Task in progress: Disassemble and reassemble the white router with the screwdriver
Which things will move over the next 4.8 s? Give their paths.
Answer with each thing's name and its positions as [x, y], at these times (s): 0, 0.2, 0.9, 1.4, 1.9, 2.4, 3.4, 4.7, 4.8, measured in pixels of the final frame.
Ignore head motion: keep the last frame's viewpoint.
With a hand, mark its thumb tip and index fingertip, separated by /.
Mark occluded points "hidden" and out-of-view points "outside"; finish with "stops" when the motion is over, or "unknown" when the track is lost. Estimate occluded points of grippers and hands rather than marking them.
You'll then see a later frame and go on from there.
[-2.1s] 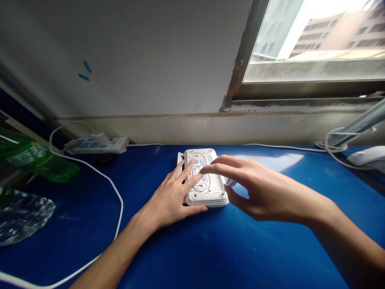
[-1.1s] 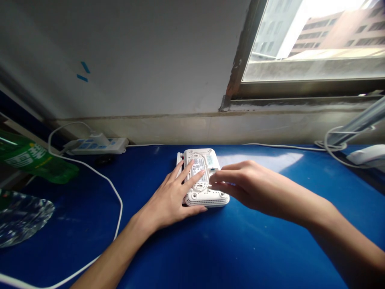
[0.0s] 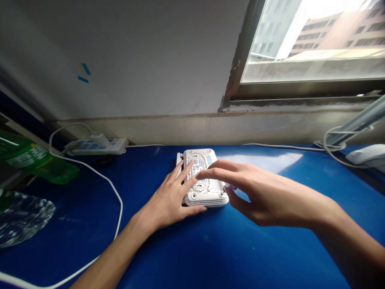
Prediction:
right hand: [228, 190]/[195, 178] [221, 184]/[206, 187] [226, 190]/[196, 174] [226, 187]/[197, 173] [223, 192]/[197, 179] [228, 190]/[203, 182] [230, 189]/[198, 173] [229, 185]/[200, 171] [229, 188]/[200, 170]

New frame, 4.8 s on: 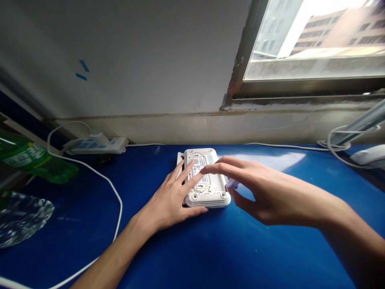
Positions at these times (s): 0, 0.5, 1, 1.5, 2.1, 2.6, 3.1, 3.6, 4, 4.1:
clear-handled screwdriver with red collar: [232, 185] [230, 186] [228, 184] [230, 182] [240, 169] [238, 162] [275, 155] [280, 156] stops
small dark screw: hidden hidden hidden hidden [226, 188] [212, 188] [226, 182] [237, 178] [244, 175] [246, 174]
metal screwdriver bit: hidden hidden hidden hidden [226, 185] [219, 181] [251, 160] [261, 159] stops
right hand: [231, 189]/[201, 171] [226, 192]/[203, 181] [224, 190]/[202, 175] [229, 186]/[201, 169] [233, 177]/[214, 151] [229, 171]/[220, 137] [267, 154]/[274, 136] [276, 153]/[280, 141] stops

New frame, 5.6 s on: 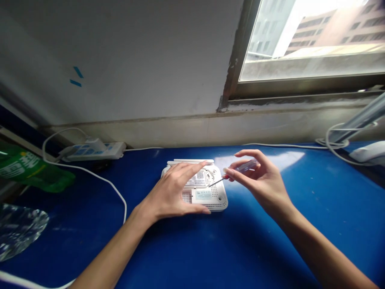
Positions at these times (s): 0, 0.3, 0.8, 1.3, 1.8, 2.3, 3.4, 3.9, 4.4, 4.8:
clear-handled screwdriver with red collar: [238, 170] [233, 173] [228, 175] [242, 170] [232, 175] [234, 176] [223, 191] [222, 192] [226, 177] [240, 170]
metal screwdriver bit: [216, 182] [212, 183] [205, 181] [163, 153] [207, 180] [209, 184] [198, 192] [195, 191] [204, 181] [220, 163]
left hand: [207, 212]/[209, 162] [210, 196]/[203, 173] [202, 184]/[203, 184] [171, 157]/[174, 159] [193, 185]/[207, 178] [200, 188]/[207, 185] [206, 192]/[200, 183] [204, 193]/[201, 181] [205, 196]/[197, 172] [204, 214]/[197, 170]
right hand: [227, 172]/[236, 156] [225, 172]/[233, 163] [220, 175]/[228, 173] [229, 169]/[234, 166] [219, 179]/[224, 171] [222, 178]/[227, 170] [213, 198]/[217, 195] [214, 196]/[213, 188] [225, 180]/[228, 170] [238, 172]/[252, 175]

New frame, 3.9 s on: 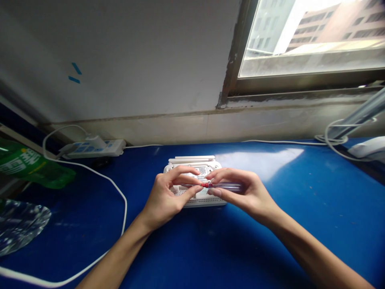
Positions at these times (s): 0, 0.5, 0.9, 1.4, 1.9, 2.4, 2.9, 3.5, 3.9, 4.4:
white router: [196, 182] [196, 182] [197, 182] [196, 183] [195, 183] [194, 192] stops
clear-handled screwdriver with red collar: [220, 186] [224, 172] [238, 165] [252, 169] [258, 173] [255, 179] [253, 181] [254, 181] [254, 182] [254, 187]
metal screwdriver bit: [194, 185] [203, 176] [219, 159] [226, 169] [232, 176] [232, 182] [229, 183] [230, 182] [229, 181] [229, 188]
left hand: [203, 188]/[200, 176] [204, 191]/[196, 167] [202, 208]/[196, 166] [187, 206]/[190, 162] [210, 213]/[208, 168] [189, 220]/[203, 175] stops
right hand: [213, 190]/[212, 183] [223, 175]/[226, 166] [236, 167]/[250, 170] [241, 172]/[238, 168] [247, 177]/[245, 176] [244, 183]/[241, 183] [243, 186]/[244, 189] [245, 186]/[243, 189] [246, 188]/[242, 190] [248, 194]/[243, 196]

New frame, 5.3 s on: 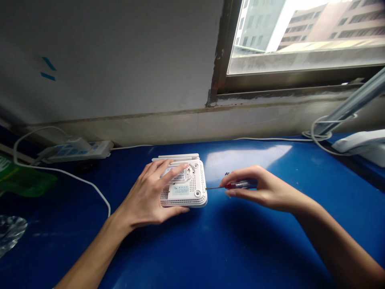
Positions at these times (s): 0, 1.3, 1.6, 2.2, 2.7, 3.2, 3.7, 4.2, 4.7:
white router: [178, 182] [180, 193] [179, 193] [174, 183] [176, 183] [180, 191] [178, 182] [176, 186] [175, 186]
clear-handled screwdriver with red collar: [236, 185] [235, 182] [235, 184] [225, 175] [223, 179] [223, 183] [237, 191] [232, 192] [225, 199]
metal screwdriver bit: [214, 189] [214, 183] [213, 184] [209, 171] [209, 173] [209, 180] [217, 192] [211, 192] [204, 201]
left hand: [182, 207]/[187, 166] [181, 220]/[191, 174] [181, 221]/[192, 174] [176, 207]/[179, 163] [176, 210]/[177, 163] [180, 218]/[184, 169] [178, 203]/[180, 165] [179, 180]/[167, 163] [175, 180]/[169, 165]
right hand: [226, 193]/[220, 191] [226, 188]/[218, 186] [224, 188]/[217, 187] [218, 180]/[207, 173] [215, 183]/[208, 175] [217, 190]/[207, 182] [228, 196]/[219, 194] [222, 198]/[214, 194] [215, 207]/[206, 203]

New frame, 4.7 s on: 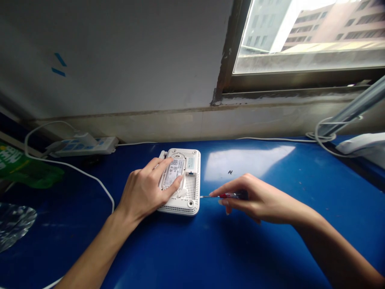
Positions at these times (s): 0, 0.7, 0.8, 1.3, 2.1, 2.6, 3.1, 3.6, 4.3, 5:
white router: [179, 181] [178, 182] [178, 182] [176, 181] [182, 179] [185, 178] [188, 179] [191, 182] [193, 187] [192, 185]
clear-handled screwdriver with red collar: [229, 195] [220, 193] [220, 193] [219, 196] [212, 203] [226, 180] [229, 183] [226, 183] hidden hidden
metal screwdriver bit: [208, 197] [203, 197] [203, 197] [201, 199] [198, 203] [218, 161] [221, 165] hidden hidden hidden
left hand: [180, 175]/[173, 161] [171, 171]/[172, 161] [170, 170]/[172, 161] [167, 168]/[170, 162] [195, 209]/[187, 162] [171, 206]/[179, 163] [176, 204]/[179, 160] [176, 208]/[176, 162] [176, 216]/[180, 164] [174, 209]/[182, 162]
right hand: [219, 202]/[209, 199] [216, 200]/[211, 201] [215, 199]/[209, 200] [213, 202]/[204, 202] [207, 207]/[213, 214] [214, 171]/[220, 178] [222, 177]/[224, 179] [209, 202]/[204, 163] [212, 214]/[201, 170] [211, 210]/[206, 168]

